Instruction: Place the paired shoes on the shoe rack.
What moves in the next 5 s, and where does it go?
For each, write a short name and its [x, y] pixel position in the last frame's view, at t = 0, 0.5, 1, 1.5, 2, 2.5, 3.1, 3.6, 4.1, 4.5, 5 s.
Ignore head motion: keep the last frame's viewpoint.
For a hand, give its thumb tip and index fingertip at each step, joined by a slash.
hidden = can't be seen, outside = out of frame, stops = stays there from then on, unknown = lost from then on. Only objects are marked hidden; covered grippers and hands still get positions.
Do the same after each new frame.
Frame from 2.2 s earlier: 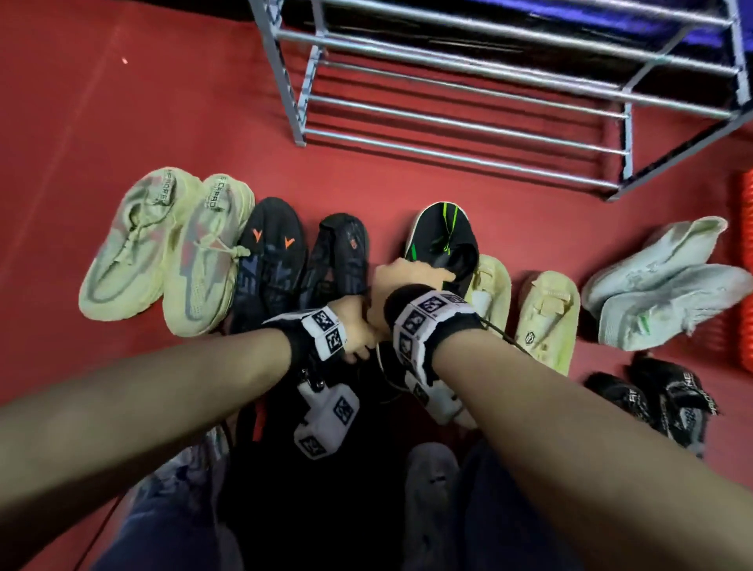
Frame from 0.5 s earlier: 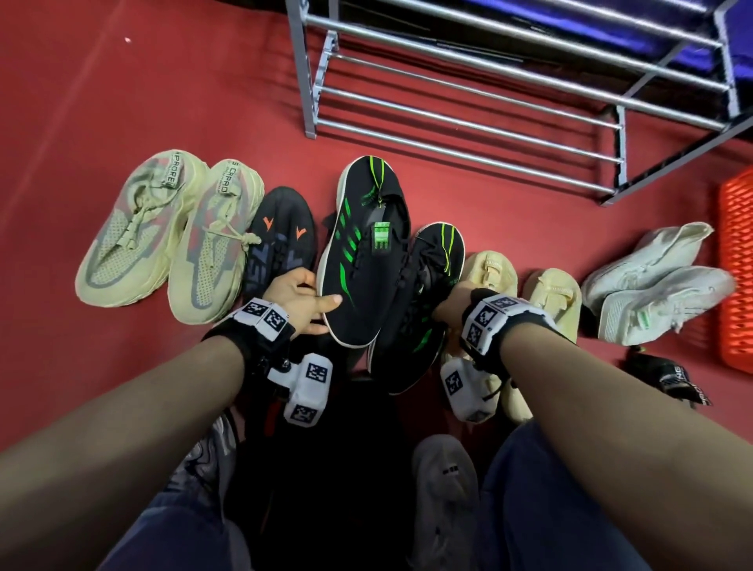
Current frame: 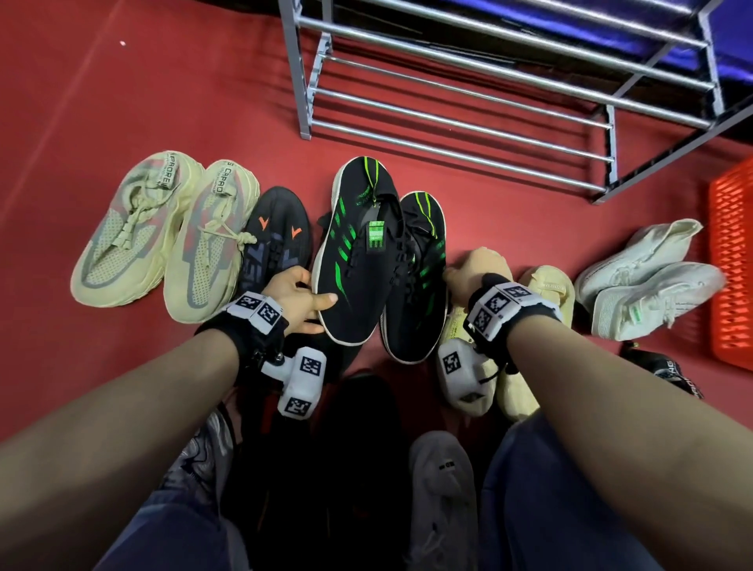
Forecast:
black sneaker with green stripes and tongue label: [358, 250] [360, 269] [362, 268] [350, 253] [371, 182] [345, 126] [346, 132] [348, 100] [348, 78] [345, 68] [342, 74]
black sneaker with green stripes: [415, 278] [417, 262] [415, 250] [410, 241] [422, 179] [391, 119] [399, 132] [402, 102] [403, 84] [401, 73] [399, 81]
left hand: [334, 296]/[323, 288] [342, 317]/[347, 296] [353, 314]/[323, 295] [342, 279]/[318, 259] [354, 203]/[331, 178] [330, 141]/[311, 130] [335, 188]/[333, 188] [332, 147]/[332, 146] [345, 127]/[342, 145] [341, 118]/[341, 138] [280, 214]/[283, 216]
right hand: [440, 268]/[449, 287] [385, 283]/[415, 290] [392, 283]/[402, 290] [395, 244]/[411, 256] [412, 165]/[430, 176] [384, 102]/[401, 112] [411, 158]/[430, 178] [412, 155]/[413, 152] [407, 161]/[410, 164] [411, 148]/[407, 157] [360, 217]/[357, 221]

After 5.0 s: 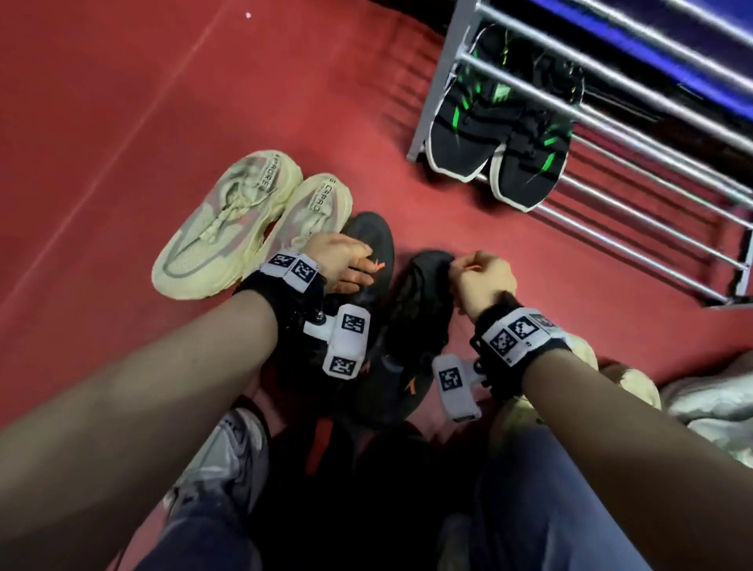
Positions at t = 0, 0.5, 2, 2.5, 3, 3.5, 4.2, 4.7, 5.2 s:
black water shoe with orange marks: [365, 259] [351, 299] [442, 258] [427, 268] [477, 295] [455, 293] [458, 275] [530, 308] [647, 227]
black water shoe with orange marks: [406, 338] [409, 334] [396, 278] [392, 277] [389, 276] [399, 282] [401, 268] [478, 294] [594, 219]
left hand: [370, 249]/[372, 251] [322, 347]/[290, 347] [348, 315]/[350, 303] unknown
right hand: [452, 273]/[447, 276] [380, 323]/[396, 327] [442, 280]/[445, 287] [408, 300]/[413, 315] [495, 302]/[504, 315] [467, 281]/[481, 300] [427, 285]/[439, 285] [503, 322]/[516, 336] [625, 223]/[636, 234]

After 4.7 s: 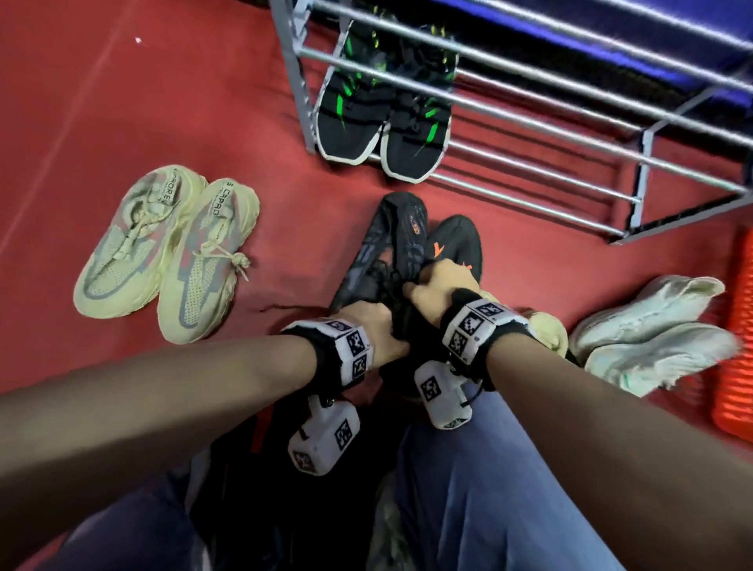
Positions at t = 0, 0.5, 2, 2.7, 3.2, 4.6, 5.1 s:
black water shoe with orange marks: [447, 271] [549, 176] [545, 164] stops
black water shoe with orange marks: [382, 265] [486, 178] [487, 140] stops
cream sneaker with pink and grey trim: [138, 241] [138, 241] [138, 241] [153, 222] [155, 223] [306, 278] [305, 278]
cream sneaker with pink and grey trim: [208, 260] [208, 260] [208, 260] [221, 252] [229, 261] [367, 271] [369, 274]
left hand: [406, 338]/[381, 343] [471, 241]/[463, 243] [420, 215]/[415, 216] [125, 274]/[127, 276] [168, 276]/[138, 259] [294, 275]/[280, 252] [287, 327]/[276, 321]
right hand: [405, 286]/[419, 298] [507, 177]/[525, 186] [481, 230]/[449, 243] [214, 275]/[222, 293] [204, 250]/[171, 224] [368, 259]/[385, 251] [372, 305]/[398, 294]

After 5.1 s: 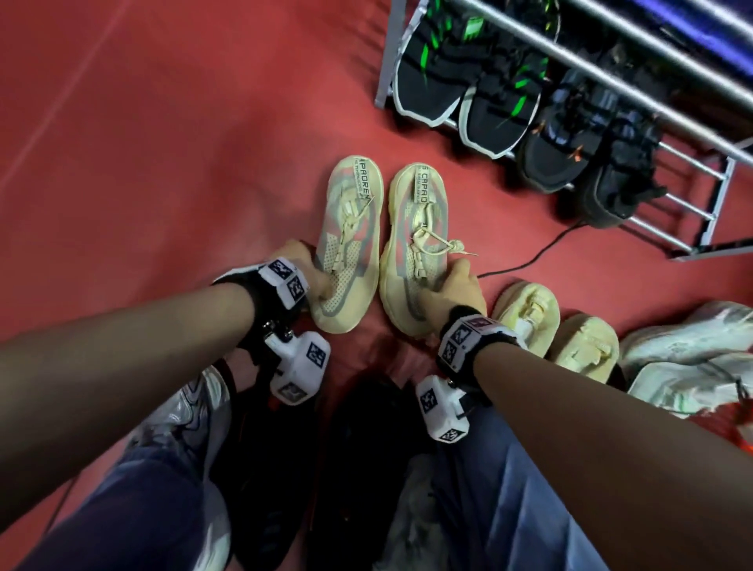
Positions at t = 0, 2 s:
cream sneaker with pink and grey trim: [347, 243] outside
cream sneaker with pink and grey trim: [415, 250] outside
left hand: [330, 291]/[318, 283] outside/[449, 44]
right hand: [423, 283]/[449, 276] [631, 50]/[623, 48]

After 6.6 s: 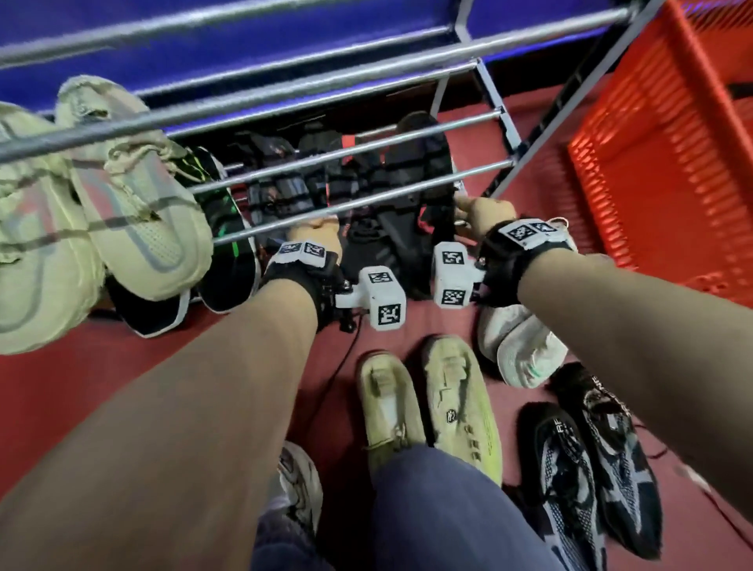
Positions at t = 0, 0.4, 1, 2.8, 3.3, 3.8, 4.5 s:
black shoe with red heel stripe: hidden [378, 217] [380, 184] stops
black shoe with red stripes: [424, 188] [426, 194] [438, 189] [447, 184] stops
black and white mesh sneaker: [562, 489] [562, 489] [562, 489] hidden [606, 506] [615, 492] [410, 413]
black and white mesh sneaker: [614, 459] [614, 459] [614, 459] [677, 496] [664, 491] [707, 492] [480, 415]
right hand: [451, 202]/[441, 211] [430, 246]/[431, 262] [467, 226]/[456, 235] [630, 449]/[634, 450] [619, 462]/[618, 447] [657, 424]/[661, 419] [468, 350]/[485, 355]

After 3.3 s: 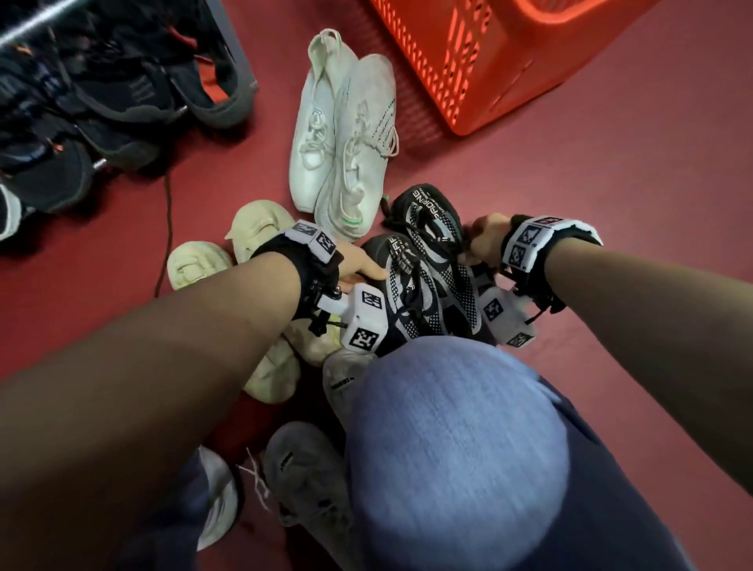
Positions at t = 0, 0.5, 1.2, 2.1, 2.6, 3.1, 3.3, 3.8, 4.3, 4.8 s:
black and white mesh sneaker: [402, 294] [393, 273] [171, 271] [165, 279] [32, 281] outside outside outside outside outside
black and white mesh sneaker: [441, 257] [428, 223] [157, 222] [144, 226] outside outside outside outside outside outside
left hand: [381, 272]/[373, 280] [360, 256]/[360, 260] [148, 228]/[153, 234] [173, 302]/[162, 295] [39, 306]/[52, 291] outside outside outside/[10, 168] outside outside
right hand: [453, 265]/[458, 254] [464, 210]/[457, 200] [247, 200]/[258, 196] [276, 248]/[234, 202] [185, 212]/[163, 145] [142, 191]/[96, 102] [119, 149]/[36, 46] [42, 55]/[54, 75] [27, 84]/[19, 97] outside

